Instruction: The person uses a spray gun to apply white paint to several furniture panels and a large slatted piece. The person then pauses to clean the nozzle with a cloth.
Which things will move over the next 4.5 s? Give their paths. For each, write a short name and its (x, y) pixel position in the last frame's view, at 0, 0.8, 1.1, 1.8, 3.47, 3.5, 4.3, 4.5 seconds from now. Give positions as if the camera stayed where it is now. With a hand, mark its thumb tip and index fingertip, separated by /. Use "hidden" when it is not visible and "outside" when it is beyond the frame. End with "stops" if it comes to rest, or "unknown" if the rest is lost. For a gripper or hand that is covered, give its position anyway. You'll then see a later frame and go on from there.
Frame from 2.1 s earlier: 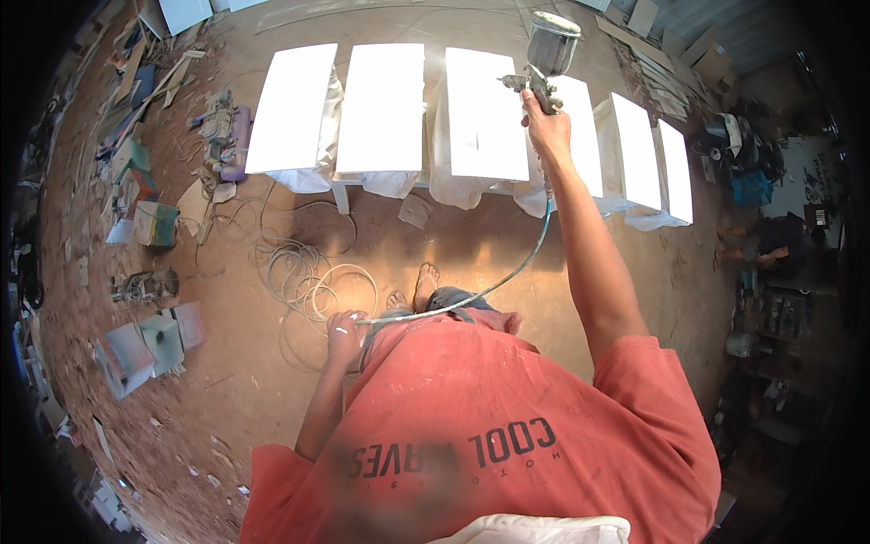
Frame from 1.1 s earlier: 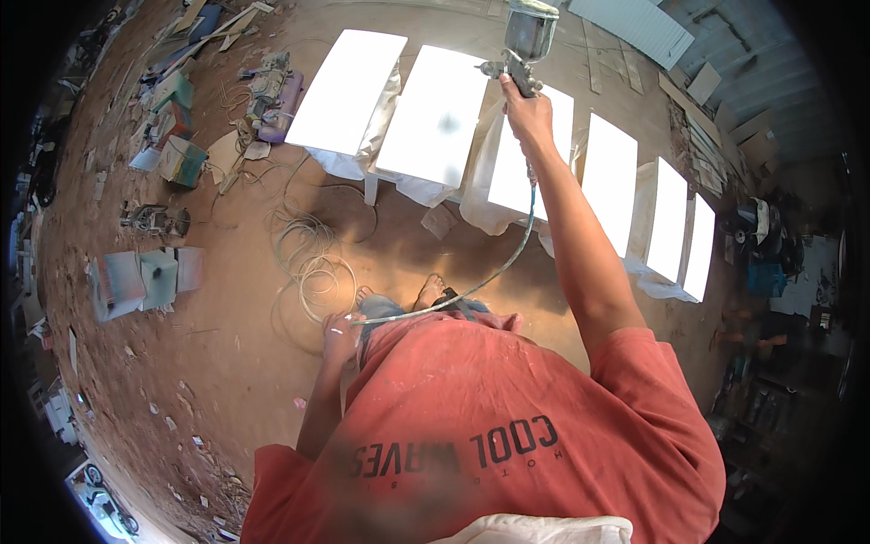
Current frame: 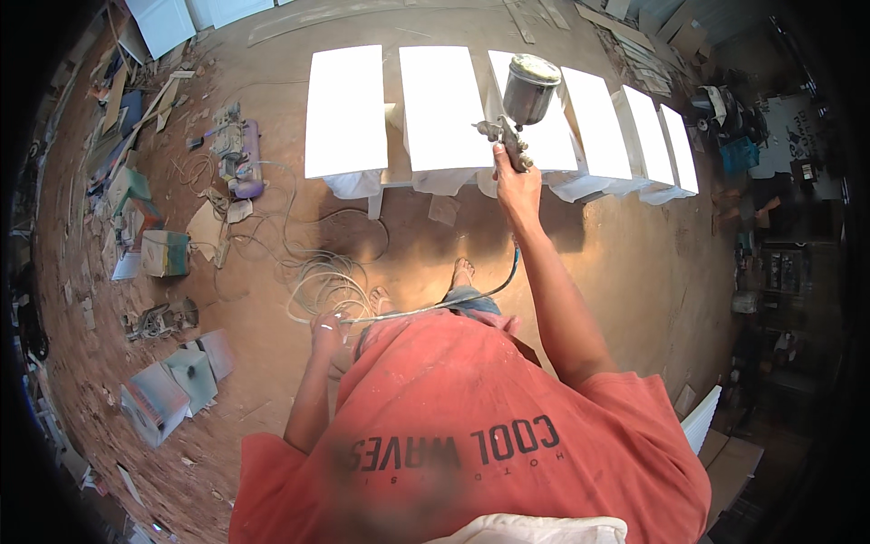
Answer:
metal spray gun with paint cup: (517, 122) (506, 159) (554, 180) (543, 201) (571, 163) (571, 154) (489, 120) (473, 90)
long air hose: (421, 311) (395, 324) (395, 328) (399, 334) (459, 313) (461, 311) (475, 296) (470, 299)
left hand: (348, 323)/(346, 317) (332, 331)/(329, 326) (331, 335)/(329, 327) (331, 333)/(331, 328) (371, 317)/(370, 312) (376, 316)/(375, 311) (399, 342)/(398, 334) (398, 345)/(393, 340)
right hand: (496, 148)/(501, 158) (484, 183)/(484, 200) (522, 197)/(524, 206) (514, 220)/(512, 231) (560, 186)/(556, 200) (561, 175)/(558, 190) (500, 143)/(506, 160) (479, 115)/(478, 125)

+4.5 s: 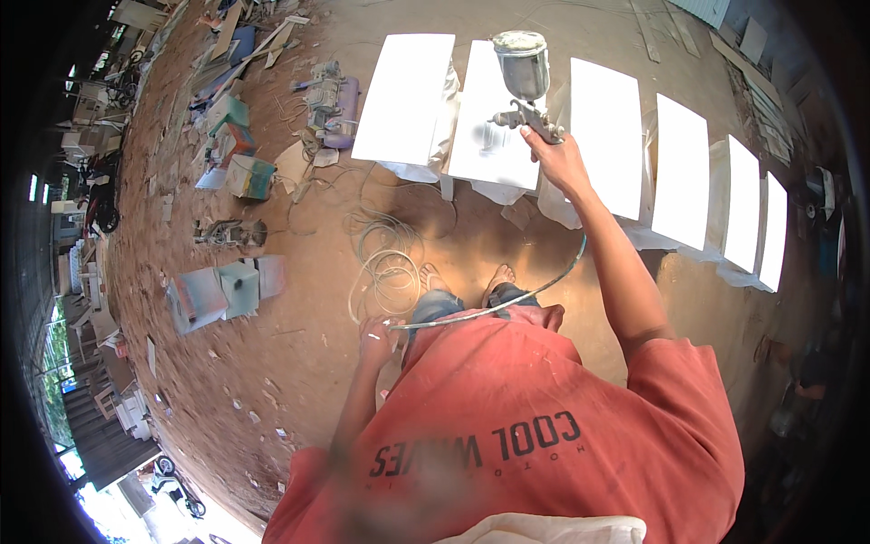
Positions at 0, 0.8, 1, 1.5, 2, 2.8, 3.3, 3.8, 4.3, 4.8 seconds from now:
metal spray gun with paint cup: (525, 102) (413, 80) (420, 92) (408, 112) (444, 144) (418, 174) (372, 184) (443, 232) (387, 222) (400, 241)
long air hose: (465, 317) (344, 265) (321, 251) (354, 251) (349, 267) (327, 274) (318, 282) (327, 299) (324, 300) (322, 292)
left hand: (398, 329)/(397, 323) (332, 275)/(333, 261) (370, 211)/(382, 211) (390, 196)/(403, 196) (366, 215)/(382, 226) (320, 235)/(325, 237) (327, 241)/(334, 245) (322, 268)/(329, 270) (318, 275)/(326, 277) (329, 262)/(338, 268)
right hand: (523, 132)/(527, 141) (387, 107)/(399, 118) (395, 117)/(403, 133) (376, 136)/(393, 143) (407, 159)/(423, 173) (387, 190)/(398, 200) (341, 208)/(357, 211) (404, 238)/(419, 243) (356, 241)/(369, 246) (368, 257)/(373, 265)

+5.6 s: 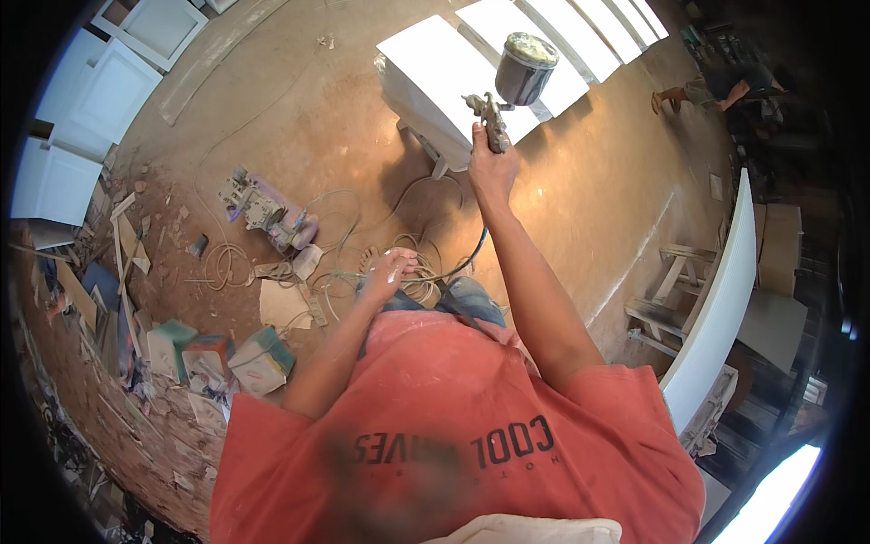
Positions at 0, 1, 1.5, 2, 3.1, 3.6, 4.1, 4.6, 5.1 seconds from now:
metal spray gun with paint cup: (504, 105) (458, 131) (492, 193) (557, 165) (623, 155) (652, 127) (670, 117) (689, 130) (702, 137)
long air hose: (435, 279) (380, 290) (374, 298) (401, 277) (552, 216) (584, 178) (611, 115) hidden hidden
left hand: (405, 254)/(414, 256) (318, 297)/(319, 298) (315, 300)/(314, 305) (328, 264)/(329, 269) (463, 230)/(454, 237) (492, 206)/(483, 211) (712, 132)/(708, 149) (785, 140)/(781, 150) (729, 145)/(723, 150)
right hand: (476, 127)/(480, 138) (423, 151)/(427, 163) (456, 211)/(459, 215) (525, 174)/(520, 183) (623, 180)/(614, 184) (648, 142)/(641, 149) (665, 124)/(657, 126) (684, 133)/(677, 131) (698, 141)/(693, 140)

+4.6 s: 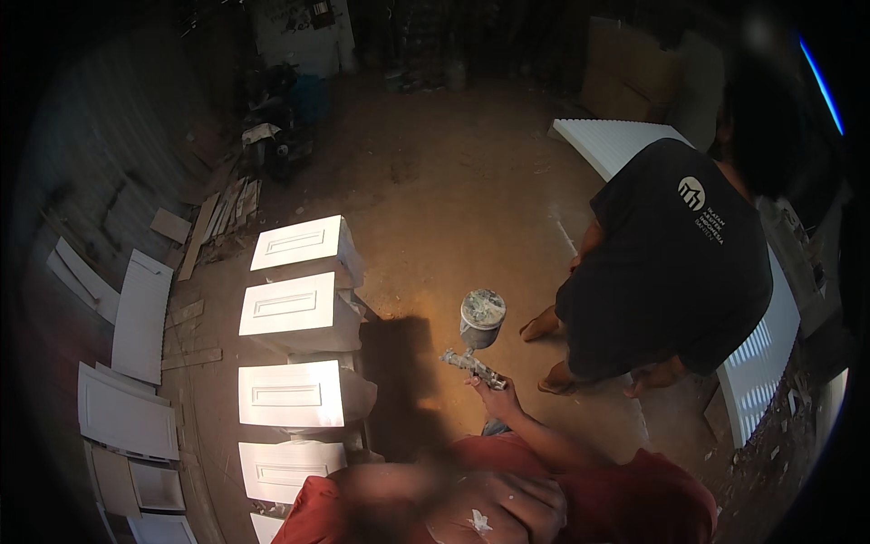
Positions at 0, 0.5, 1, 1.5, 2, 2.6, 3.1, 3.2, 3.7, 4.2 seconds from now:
metal spray gun with paint cup: (474, 350) (501, 283) (516, 221) (470, 184) (476, 184) (524, 217) (600, 380) (611, 437) (714, 543) hidden
long air hose: hidden hidden hidden hidden (495, 242) (566, 251) (647, 356) (660, 397) (673, 470) (693, 535)
left hand: outside (520, 300)/(524, 316) (486, 266)/(485, 272) (464, 223)/(465, 233) (506, 210)/(506, 217) (546, 261)/(542, 270) (607, 333)/(602, 332) (617, 344)/(611, 342) (584, 356)/(575, 353) (704, 453)/(694, 451)
right hand: (473, 379)/(467, 381) (501, 311)/(499, 313) (511, 238)/(508, 243) (474, 195)/(472, 199) (496, 184)/(493, 192) (540, 206)/(535, 218) (607, 343)/(599, 357) (616, 394)/(606, 404) (707, 524)/(698, 527) unknown

